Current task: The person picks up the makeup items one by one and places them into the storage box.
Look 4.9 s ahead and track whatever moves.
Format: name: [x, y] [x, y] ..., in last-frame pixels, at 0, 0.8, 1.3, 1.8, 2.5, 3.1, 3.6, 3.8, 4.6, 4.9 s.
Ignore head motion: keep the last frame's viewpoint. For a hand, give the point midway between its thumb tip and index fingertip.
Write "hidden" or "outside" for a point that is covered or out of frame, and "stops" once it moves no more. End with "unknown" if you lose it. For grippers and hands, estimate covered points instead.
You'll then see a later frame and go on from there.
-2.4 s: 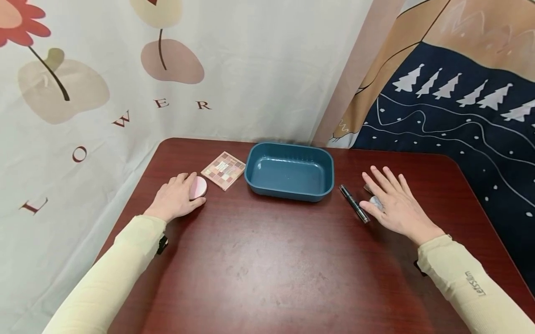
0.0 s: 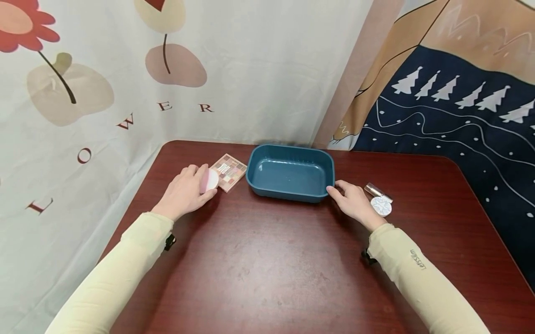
round pink powder puff: [208, 180] [216, 175] [226, 171] [234, 169] [245, 169] [255, 170] [264, 170] [264, 171] stops
left hand: [202, 177] [209, 174] [222, 169] [229, 168] [240, 168] [251, 171] [259, 171] [260, 171] [262, 174] [263, 175]

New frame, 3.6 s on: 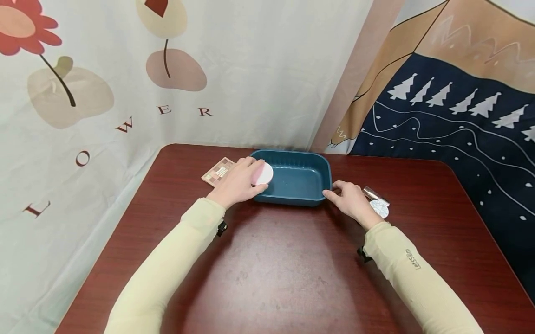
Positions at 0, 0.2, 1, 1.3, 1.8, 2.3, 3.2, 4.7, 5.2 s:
round pink powder puff: [262, 173] [263, 174] [264, 175] [266, 177] [268, 180] stops
left hand: [258, 174] [258, 174] [261, 177] [261, 178] [263, 179] [264, 181] [262, 176] [211, 176] [211, 177]

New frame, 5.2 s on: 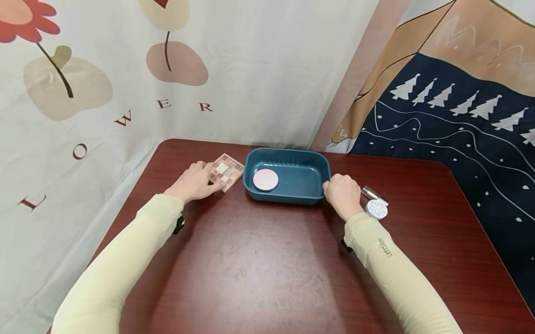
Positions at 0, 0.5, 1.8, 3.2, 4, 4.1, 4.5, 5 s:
square eyeshadow palette: [225, 172] [225, 171] [226, 171] [226, 156] [249, 154] [252, 154] [262, 154] [274, 158]
left hand: [211, 174] [216, 175] [214, 175] [213, 164] [234, 162] [237, 161] [247, 160] [258, 164]

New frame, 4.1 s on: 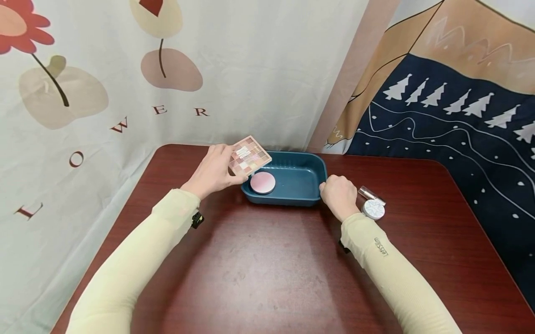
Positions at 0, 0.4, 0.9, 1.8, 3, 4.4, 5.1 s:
square eyeshadow palette: [248, 157] [258, 156] [270, 161] [287, 165] [302, 178] [301, 183] [301, 184]
left hand: [233, 165] [243, 163] [254, 167] [274, 167] [292, 178] [289, 184] [288, 183]

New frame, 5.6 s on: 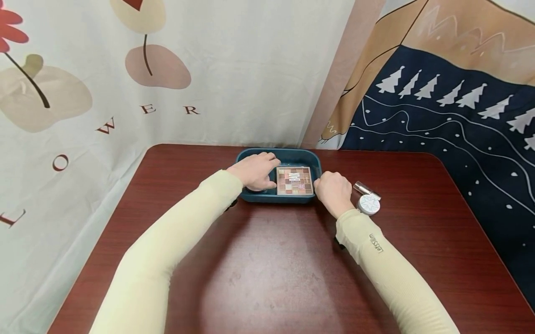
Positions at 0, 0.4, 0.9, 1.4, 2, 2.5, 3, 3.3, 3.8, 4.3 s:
left hand: [271, 174] [260, 172] [249, 173] [242, 173] [231, 173] [230, 172] [230, 172] [229, 172] [229, 172] [228, 180]

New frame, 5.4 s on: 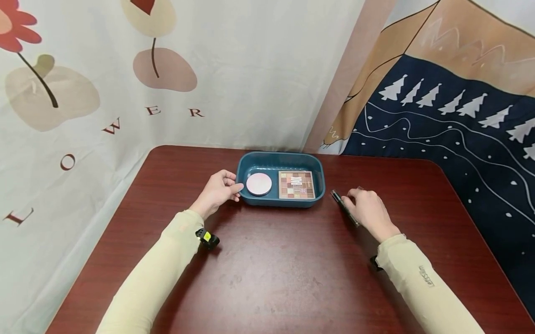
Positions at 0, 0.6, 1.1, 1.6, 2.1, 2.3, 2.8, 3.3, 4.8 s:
slim black mascara tube: [345, 208] [343, 206] [343, 206] [344, 202] [349, 192] [351, 188] [347, 183] [339, 178] [317, 176]
right hand: [340, 198] [339, 208] [338, 207] [341, 206] [346, 196] [347, 192] [342, 185] [334, 180] [311, 177]

